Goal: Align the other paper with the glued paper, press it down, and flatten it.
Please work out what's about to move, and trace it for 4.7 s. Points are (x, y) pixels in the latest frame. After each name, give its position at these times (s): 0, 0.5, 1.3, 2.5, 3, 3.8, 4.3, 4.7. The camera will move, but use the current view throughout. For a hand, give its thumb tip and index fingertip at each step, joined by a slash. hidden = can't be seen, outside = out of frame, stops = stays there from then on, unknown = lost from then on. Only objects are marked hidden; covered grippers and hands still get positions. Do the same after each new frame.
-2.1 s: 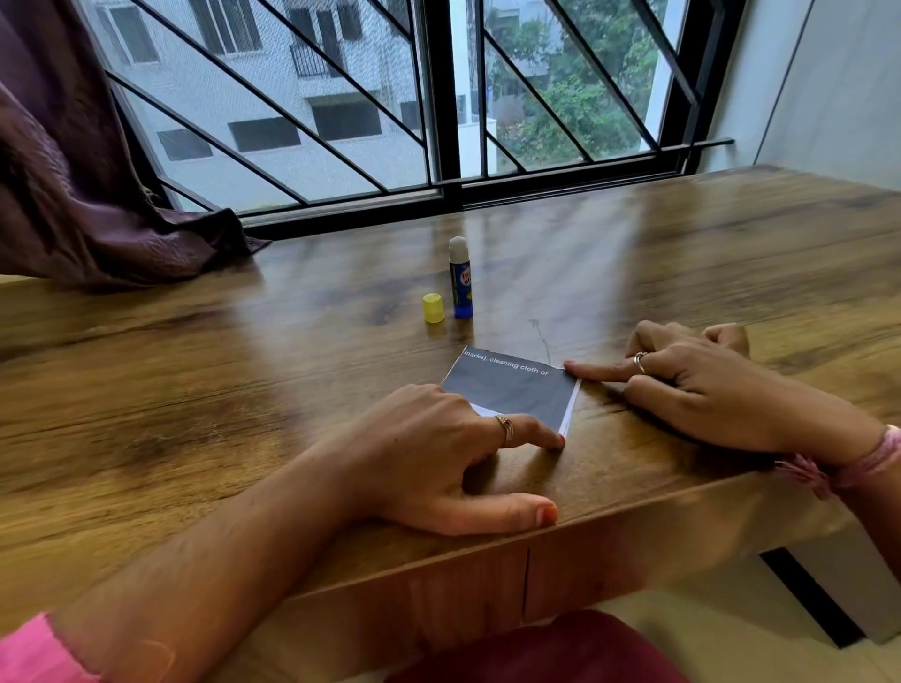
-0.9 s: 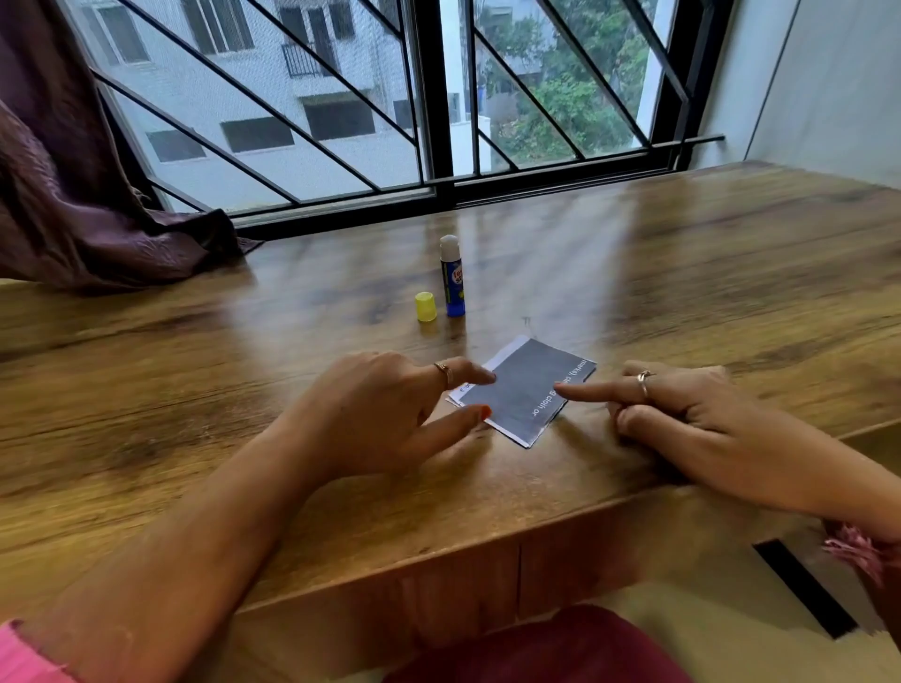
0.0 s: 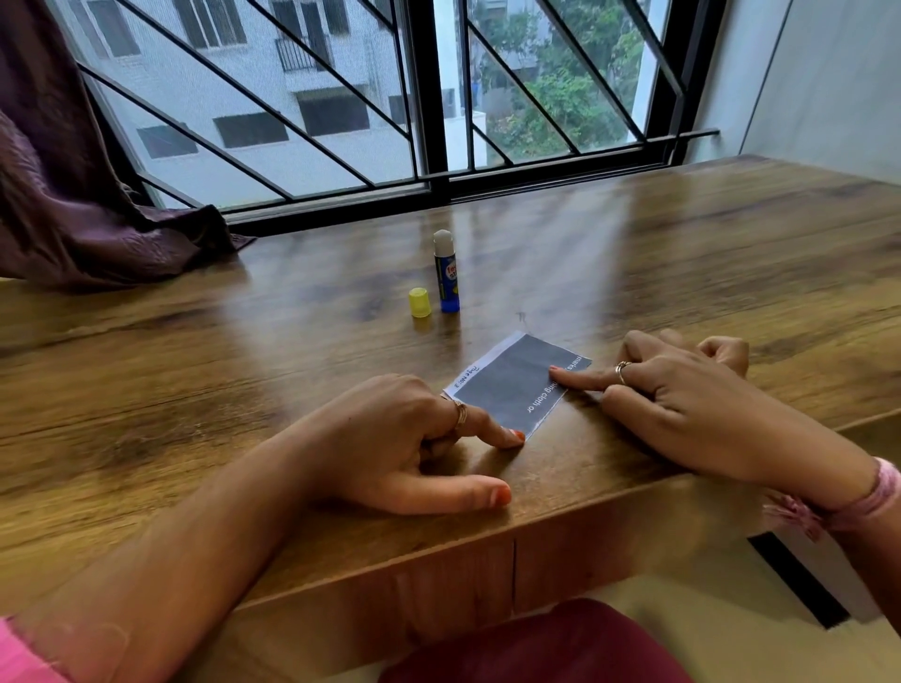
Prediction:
grey printed paper: (515, 386) (517, 386) (519, 393) (505, 397) (512, 398) (509, 384) (545, 329) (552, 323)
left hand: (506, 484)/(530, 436) (507, 490)/(529, 441) (464, 394)/(465, 358) (506, 490)/(538, 413) (501, 488)/(538, 413) (473, 410)/(466, 399) (425, 351)/(403, 376) (422, 340)/(403, 366)
right hand: (605, 379)/(540, 371) (612, 346)/(563, 344) (649, 434)/(559, 427) unknown

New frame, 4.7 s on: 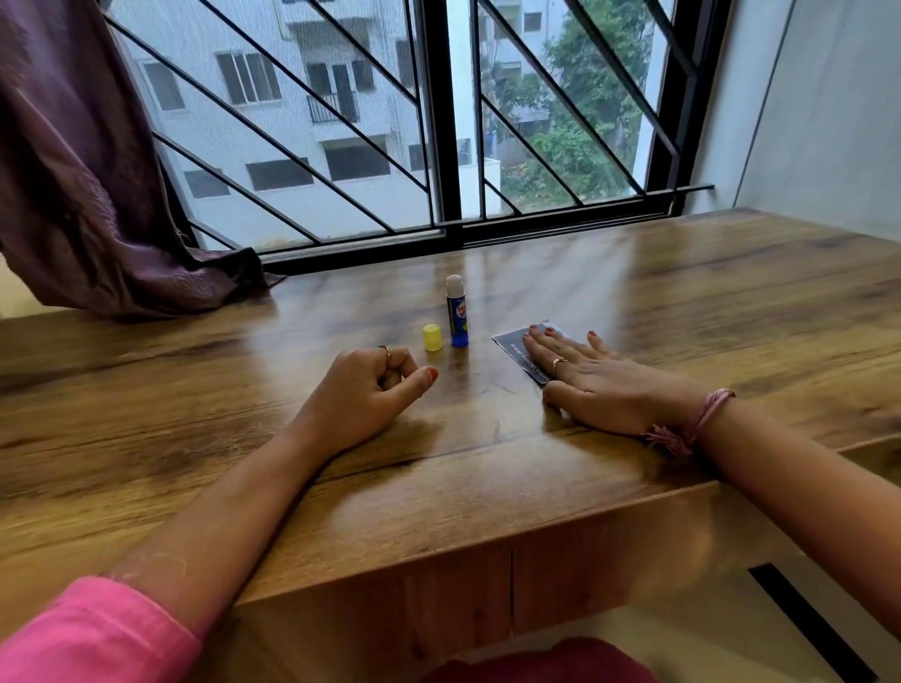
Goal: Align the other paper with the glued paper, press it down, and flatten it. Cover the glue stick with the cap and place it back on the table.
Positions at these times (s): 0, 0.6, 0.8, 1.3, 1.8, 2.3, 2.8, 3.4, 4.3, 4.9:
blue glue stick: (458, 314) (458, 314) (459, 311) (468, 306) (498, 338) (505, 346) (500, 347) (498, 347) (494, 347) (500, 355)
left hand: (433, 369)/(416, 392) (471, 316)/(440, 284) (477, 313)/(455, 292) (480, 311)/(465, 297) (498, 346)/(504, 328) (503, 349)/(523, 333) (493, 345)/(517, 328) (488, 345)/(513, 327) (485, 349)/(512, 329) (490, 352)/(517, 334)
right hand: (541, 382)/(524, 333) (557, 354)/(537, 311) (554, 350)/(533, 314) (534, 358)/(521, 310) (500, 385)/(484, 393) (483, 401)/(507, 427) (494, 403)/(481, 402) (490, 397)/(482, 397) (487, 403)/(476, 395) (493, 412)/(480, 409)

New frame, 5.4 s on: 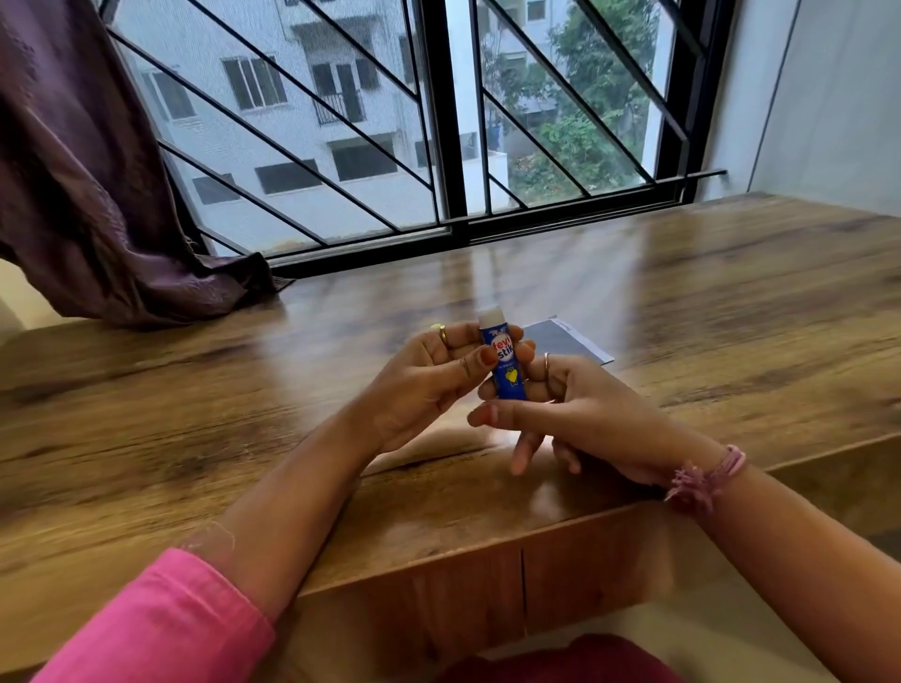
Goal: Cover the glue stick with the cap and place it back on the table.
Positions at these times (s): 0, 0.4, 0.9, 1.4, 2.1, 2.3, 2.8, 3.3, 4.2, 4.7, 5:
yellow glue stick cap: (436, 328) (436, 328) (436, 328) (436, 328) (437, 333) (448, 328) (489, 310) (502, 315) (490, 316) (501, 320) (489, 315)
left hand: (492, 348)/(523, 330) (501, 355)/(523, 332) (498, 353)/(520, 333) (498, 359)/(522, 333) (457, 332)/(432, 304) (446, 321)/(437, 312) (486, 297)/(483, 300) (523, 348)/(510, 309) (501, 353)/(494, 326) (493, 380)/(505, 348) (493, 381)/(506, 349)
right hand: (480, 412)/(479, 391) (479, 411)/(501, 394) (487, 407)/(496, 397) (489, 384)/(494, 364) (491, 398)/(499, 386) (491, 394)/(501, 385) (491, 384)/(504, 370) (494, 380)/(507, 372) (500, 409)/(484, 289) (500, 416)/(504, 299) (496, 404)/(489, 284)

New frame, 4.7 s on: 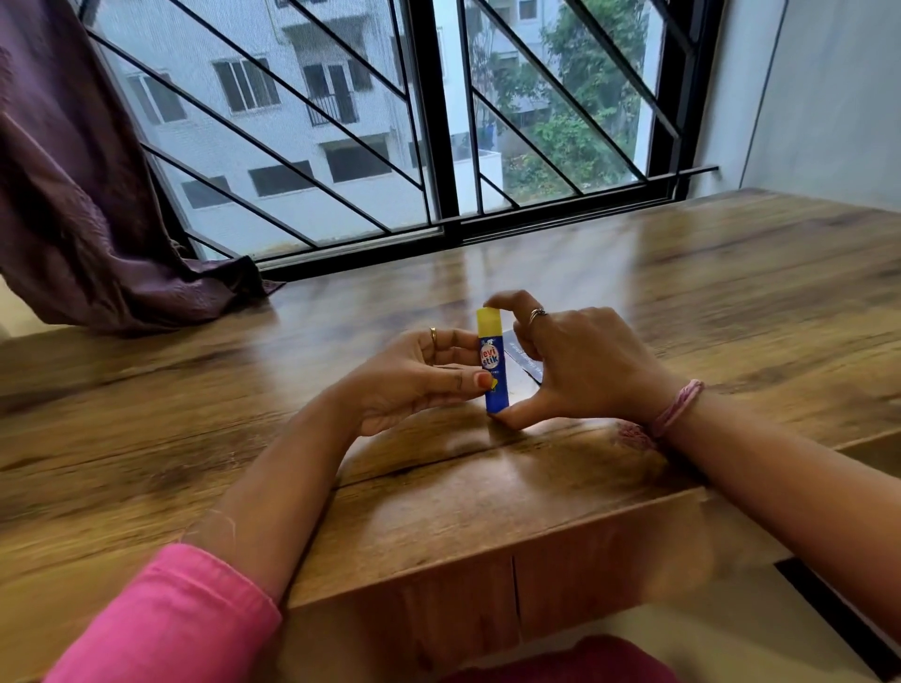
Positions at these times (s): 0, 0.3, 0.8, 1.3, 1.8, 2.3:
grey printed paper: (532, 353) (532, 353) (540, 347) (496, 359) (490, 362) (501, 364)
blue glue stick: (493, 369) (485, 364) (424, 319) stops
yellow glue stick cap: (489, 323) (477, 317) (416, 287) stops
left hand: (482, 383)/(494, 351) (482, 384)/(496, 351) (440, 341)/(423, 312) (439, 356)/(427, 324) (438, 355)/(424, 326) (439, 358)/(419, 327)
right hand: (489, 420)/(493, 300) (485, 408)/(477, 285) (560, 342)/(556, 346) (519, 387)/(496, 377) (517, 390)/(487, 379) (545, 325)/(512, 308)

